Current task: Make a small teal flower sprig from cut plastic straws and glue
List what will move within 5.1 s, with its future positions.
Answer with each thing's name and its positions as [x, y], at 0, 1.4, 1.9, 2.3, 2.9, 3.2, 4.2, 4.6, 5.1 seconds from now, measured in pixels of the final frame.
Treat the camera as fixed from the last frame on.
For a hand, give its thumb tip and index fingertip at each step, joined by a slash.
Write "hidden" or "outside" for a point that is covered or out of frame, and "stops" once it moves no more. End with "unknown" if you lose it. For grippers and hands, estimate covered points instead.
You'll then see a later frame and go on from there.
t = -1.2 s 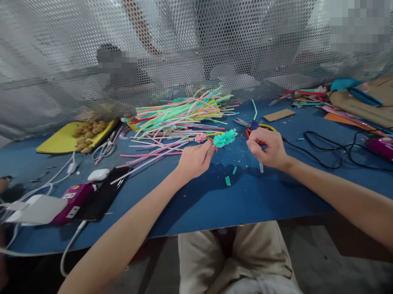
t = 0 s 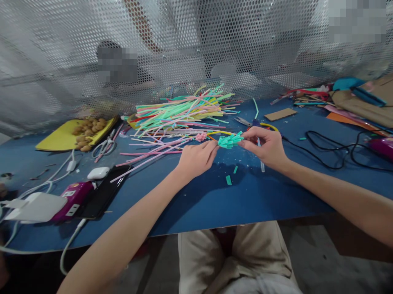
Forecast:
teal straw flower sprig: [229, 141] [224, 133] [226, 136] [227, 138] [211, 123] [199, 113] [226, 132] [230, 140] [230, 140]
left hand: [216, 148]/[214, 148] [211, 143]/[212, 144] [214, 145]/[212, 148] [214, 147]/[212, 150] [206, 136]/[209, 141] [196, 128]/[202, 135] [214, 145]/[213, 145] [217, 148]/[217, 147] [216, 148]/[217, 148]
right hand: [240, 143]/[241, 142] [253, 132]/[252, 134] [250, 135]/[251, 144] [240, 142]/[237, 138] [246, 136]/[246, 138] [245, 136]/[245, 139] [245, 148]/[234, 146] [245, 141]/[237, 141] [245, 148]/[246, 138]

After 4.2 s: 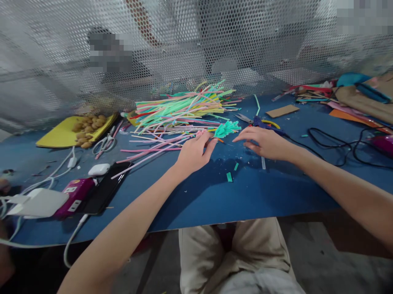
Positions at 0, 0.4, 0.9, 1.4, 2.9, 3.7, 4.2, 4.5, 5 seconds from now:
teal straw flower sprig: [227, 129] [231, 137] [231, 137] [230, 138] [228, 134] [226, 131] [227, 131] [225, 130] [215, 120]
red and yellow scissors: [251, 123] [251, 123] [251, 123] [251, 123] [251, 123] [251, 123] [254, 128] [255, 131] [254, 119]
blue hot glue gun: [259, 123] [259, 123] hidden hidden [261, 129] [277, 114] [304, 124] stops
left hand: [215, 141]/[213, 141] [217, 145]/[217, 144] [216, 145]/[217, 145] [216, 145]/[217, 144] [213, 142]/[213, 142] [212, 139]/[212, 138] [212, 138]/[214, 135] [212, 138]/[213, 135] [205, 132]/[208, 135]
right hand: [246, 145]/[235, 142] [246, 138]/[237, 138] [246, 145]/[247, 134] [245, 140]/[243, 138] [261, 122]/[253, 127] [284, 125]/[284, 115] unknown

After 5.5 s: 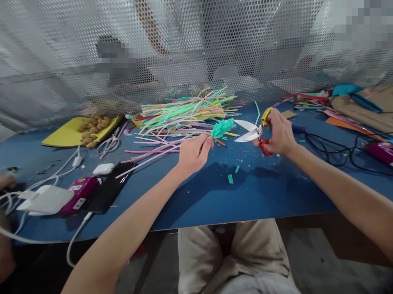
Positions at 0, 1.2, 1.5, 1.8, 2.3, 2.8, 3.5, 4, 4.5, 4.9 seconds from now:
teal straw flower sprig: [222, 128] [231, 140] [231, 139] [231, 140] [231, 140] [231, 140] [231, 141] [233, 139] [230, 135] [230, 131]
red and yellow scissors: [258, 132] [261, 139] [260, 140] [260, 141] [260, 141] [261, 141] [262, 141] [267, 136] [259, 124] [250, 142]
left hand: [211, 138]/[211, 149] [220, 148]/[215, 162] [220, 148]/[215, 162] [220, 148]/[215, 162] [220, 148]/[215, 162] [220, 148]/[215, 163] [221, 148]/[215, 163] [219, 147]/[214, 162] [217, 145]/[217, 156] [219, 144]/[221, 148]
right hand: [251, 140]/[266, 128] [257, 139]/[274, 133] [257, 140]/[274, 135] [255, 144]/[273, 137] [253, 145]/[274, 138] [262, 141]/[275, 138] [265, 142]/[276, 139] [261, 141]/[278, 140] [252, 131]/[264, 133] [252, 140]/[257, 137]

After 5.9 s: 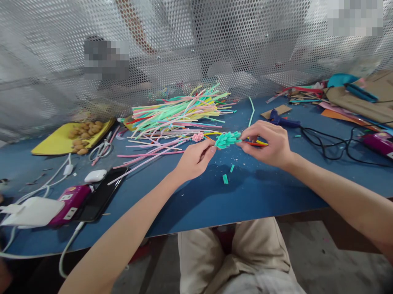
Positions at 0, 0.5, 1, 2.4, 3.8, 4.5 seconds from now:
left hand: [216, 149]/[218, 151] [212, 146]/[214, 147] [212, 147]/[214, 146] [211, 147]/[214, 143] stops

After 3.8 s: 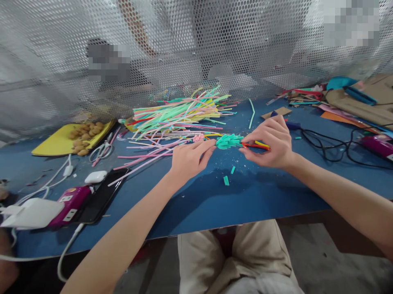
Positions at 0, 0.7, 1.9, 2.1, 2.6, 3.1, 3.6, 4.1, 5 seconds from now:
teal straw flower sprig: [228, 142] [228, 141] [228, 141] [229, 142] [224, 136] [236, 156] [236, 158] [232, 154] [196, 115]
blue hot glue gun: [287, 123] [287, 123] [287, 123] [287, 123] [287, 123] [287, 123] [287, 123] [278, 120] [278, 103]
small teal straw piece: [233, 170] [233, 170] [233, 170] [233, 170] [233, 170] hidden hidden hidden [212, 138]
left hand: [211, 148]/[215, 142] [211, 147]/[214, 142] [210, 148]/[213, 143] [211, 148]/[213, 143] [210, 146]/[210, 141] [225, 163]/[221, 153] [220, 158]/[223, 155] [215, 153]/[218, 152] [211, 139]/[208, 143]
right hand: [240, 149]/[246, 143] [240, 146]/[243, 143] [245, 146]/[248, 138] [246, 144]/[250, 138] [237, 167]/[234, 163] [232, 162]/[231, 161] [232, 162]/[229, 160] [270, 119]/[271, 114] [273, 109]/[272, 116]

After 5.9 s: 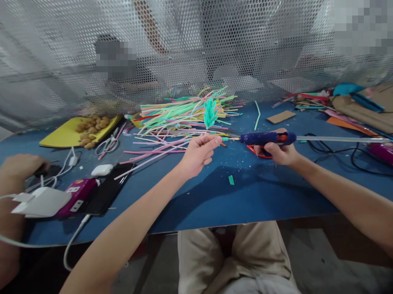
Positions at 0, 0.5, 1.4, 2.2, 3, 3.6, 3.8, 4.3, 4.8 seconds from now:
teal straw flower sprig: [210, 114] [210, 113] [216, 115] [242, 137] [232, 124] [229, 126] [231, 131] [233, 138] [236, 152]
blue hot glue gun: [267, 139] [267, 139] hidden [272, 132] [272, 132] [272, 132] [272, 132] [272, 132] hidden
small teal straw piece: [225, 140] [225, 139] [229, 145] [240, 164] [250, 159] [254, 141] [256, 135] [257, 136] [257, 138]
left hand: [223, 140]/[220, 143] [223, 140]/[220, 144] [225, 144]/[223, 147] [238, 162]/[234, 165] [220, 141]/[226, 144] [218, 138]/[222, 137] [220, 140]/[222, 141] [218, 144]/[222, 143] [219, 150]/[225, 145]

